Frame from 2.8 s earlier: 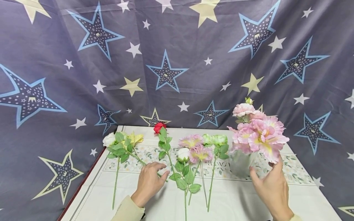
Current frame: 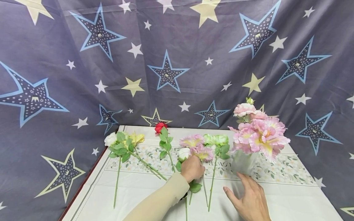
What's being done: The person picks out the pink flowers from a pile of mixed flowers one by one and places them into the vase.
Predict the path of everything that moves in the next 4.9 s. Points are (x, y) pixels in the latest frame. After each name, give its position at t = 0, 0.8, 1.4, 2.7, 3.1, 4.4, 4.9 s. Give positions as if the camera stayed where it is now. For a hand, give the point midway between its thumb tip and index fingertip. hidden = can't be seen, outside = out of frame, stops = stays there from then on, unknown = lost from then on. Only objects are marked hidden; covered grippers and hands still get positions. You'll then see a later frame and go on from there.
pink flower with yellow streaks: (202, 153) (203, 141) (203, 139) (214, 148) (217, 152) (254, 149) (266, 146)
left hand: (196, 169) (198, 158) (200, 157) (208, 164) (203, 171) (189, 163) (182, 163)
right hand: (225, 179) (224, 178) (218, 172) (207, 169) (211, 170) (241, 162) unknown

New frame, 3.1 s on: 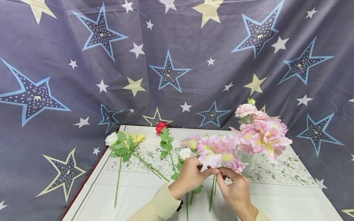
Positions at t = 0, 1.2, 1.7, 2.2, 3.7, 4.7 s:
pink flower with yellow streaks: (218, 152) (256, 150) (268, 146) (281, 143) (288, 138) (277, 136)
left hand: (204, 172) (191, 163) (184, 163) (177, 163) (176, 165) (176, 166)
right hand: (213, 170) (243, 163) unknown

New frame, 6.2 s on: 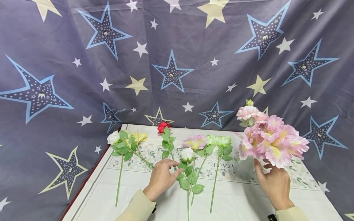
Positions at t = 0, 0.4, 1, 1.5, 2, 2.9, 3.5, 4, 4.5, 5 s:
pink flower with yellow streaks: (194, 142) (194, 142) (194, 142) (194, 142) (194, 142) (194, 140) (200, 128) (206, 128) (218, 137) (232, 148)
left hand: (177, 166) (176, 167) (179, 169) (188, 167) (191, 163) (186, 159) (191, 155) (196, 159) (203, 166) (209, 171)
right hand: (255, 161) (249, 164) (235, 176) (228, 179) (228, 181) (228, 182) (226, 179) (222, 172) (216, 167) (213, 166)

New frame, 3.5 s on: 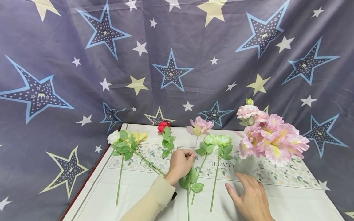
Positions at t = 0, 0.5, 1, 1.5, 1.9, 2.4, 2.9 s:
pink flower with yellow streaks: (200, 127) (206, 127) (218, 136) (231, 147) (234, 151) (237, 153) (239, 153)
left hand: (191, 154) (196, 158) (203, 165) (208, 170) (210, 171) (211, 172) (207, 168)
right hand: (226, 178) (222, 171) (216, 166) (213, 165) (213, 166) (213, 166) (219, 165)

